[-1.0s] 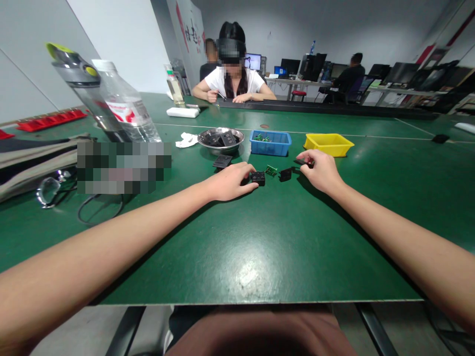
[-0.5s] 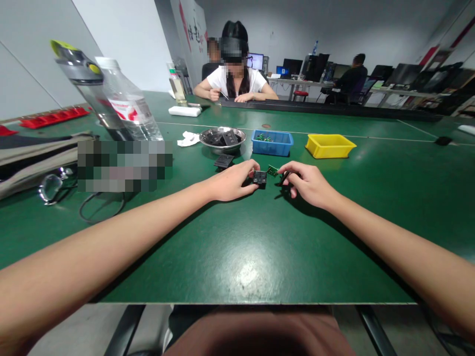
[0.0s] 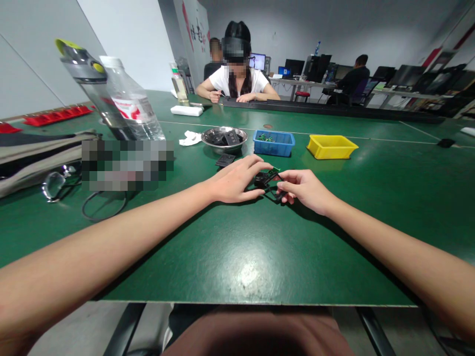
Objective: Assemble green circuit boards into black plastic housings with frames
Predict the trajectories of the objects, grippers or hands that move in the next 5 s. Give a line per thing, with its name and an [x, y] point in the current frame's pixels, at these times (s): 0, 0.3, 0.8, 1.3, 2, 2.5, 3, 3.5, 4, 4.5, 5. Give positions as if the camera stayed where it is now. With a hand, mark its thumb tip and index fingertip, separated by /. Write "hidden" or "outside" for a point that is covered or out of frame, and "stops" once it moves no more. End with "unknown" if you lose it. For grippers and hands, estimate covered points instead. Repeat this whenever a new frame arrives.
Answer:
black plastic housing: [261, 181] hidden hidden hidden hidden hidden hidden hidden [260, 180] [267, 182] [271, 184]
black rectangular plastic frame: [275, 193] [274, 194] [271, 183] [272, 183] [272, 183] [272, 182] [275, 184] [276, 184] [280, 190] stops
left hand: [265, 193]/[272, 171] [272, 201]/[273, 181] [268, 194]/[262, 178] [268, 195]/[263, 178] [269, 194]/[266, 179] [268, 185]/[259, 183] [270, 197]/[268, 176] [269, 196]/[266, 177] [262, 186]/[261, 176] [268, 189]/[267, 176] [274, 197]/[272, 179]
right hand: [273, 187]/[273, 185] [271, 188]/[272, 191] [273, 197]/[272, 178] [274, 196]/[273, 179] [274, 193]/[275, 181] [278, 182]/[283, 195] [282, 174]/[284, 194] [274, 197]/[270, 179] [277, 198]/[275, 187] [275, 194]/[271, 176] [276, 193]/[273, 179]

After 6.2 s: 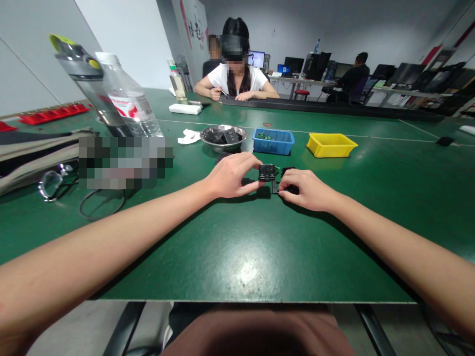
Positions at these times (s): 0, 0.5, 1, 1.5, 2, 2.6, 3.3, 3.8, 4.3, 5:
right hand: [279, 193]/[281, 196] [278, 187]/[274, 170] [276, 191]/[273, 176] [275, 191]/[272, 177] [276, 190]/[272, 175] [276, 189]/[274, 174] [276, 190]/[279, 174] stops

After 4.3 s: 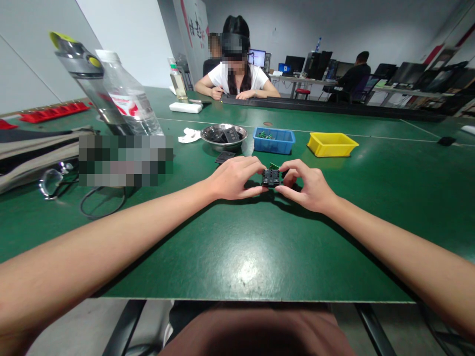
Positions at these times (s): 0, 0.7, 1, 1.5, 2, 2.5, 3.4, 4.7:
right hand: [277, 189]/[280, 175] [278, 188]/[279, 176] [278, 187]/[280, 177] [278, 187]/[279, 178] [278, 187]/[279, 179] [279, 186]/[278, 186] [278, 190]/[275, 177] [279, 188]/[267, 173]

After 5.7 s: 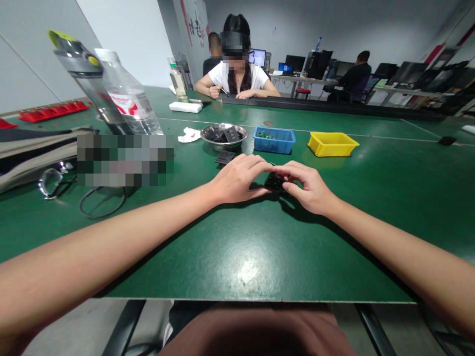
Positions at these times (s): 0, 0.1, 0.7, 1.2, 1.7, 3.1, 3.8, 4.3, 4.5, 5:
black plastic housing: [275, 183] [273, 183] [270, 179] [270, 178] [270, 177] [263, 175] stops
left hand: [272, 189]/[273, 172] [272, 191]/[273, 174] [270, 187]/[266, 172] [268, 187]/[265, 171] [268, 186]/[264, 171] [264, 184]/[259, 170] stops
right hand: [283, 184]/[268, 173] [282, 184]/[269, 170] [277, 187]/[274, 171] [276, 188]/[272, 173] [277, 187]/[272, 172] [284, 178]/[272, 176] [292, 171]/[285, 170] [290, 175]/[284, 175] [289, 174]/[283, 174] [281, 178]/[272, 178]

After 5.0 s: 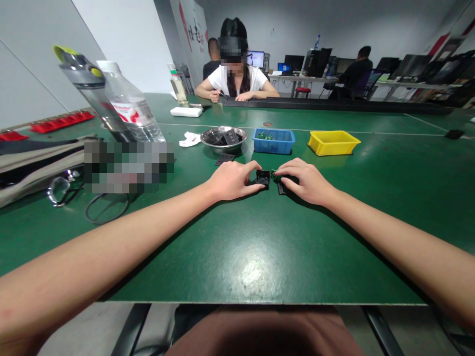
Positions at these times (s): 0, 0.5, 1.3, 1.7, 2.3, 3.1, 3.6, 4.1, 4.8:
green circuit board: [275, 174] [287, 168] [295, 170] [296, 170] [288, 175] [282, 177] [274, 183] [270, 182] [270, 180]
left hand: [263, 187]/[258, 174] [263, 186]/[259, 174] [262, 187]/[258, 176] [262, 188]/[256, 178] [261, 187]/[258, 175] [260, 185]/[257, 171] [272, 193]/[273, 174] [270, 189]/[270, 177] [268, 186]/[266, 174]
right hand: [281, 179]/[272, 179] [295, 166]/[286, 169] [301, 167]/[298, 166] [298, 167]/[294, 166] [294, 174]/[285, 173] [289, 174]/[286, 177] [282, 181]/[279, 189] [282, 183]/[273, 178] [275, 187]/[272, 177]

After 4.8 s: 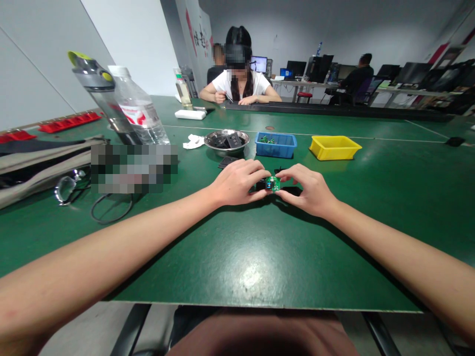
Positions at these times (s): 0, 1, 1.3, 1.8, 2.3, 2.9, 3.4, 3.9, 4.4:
left hand: [270, 190]/[269, 178] [271, 190]/[271, 178] [271, 191]/[270, 179] [271, 190]/[272, 178] [271, 192]/[271, 177] [272, 191]/[272, 177] [273, 195]/[279, 178] [277, 199]/[282, 178] [274, 192]/[277, 175]
right hand: [277, 190]/[274, 180] [277, 193]/[274, 181] [276, 193]/[275, 182] [277, 191]/[275, 181] [277, 192]/[275, 182] [277, 192]/[276, 186] [277, 195]/[273, 186] [273, 198]/[274, 191] [275, 193]/[273, 182]

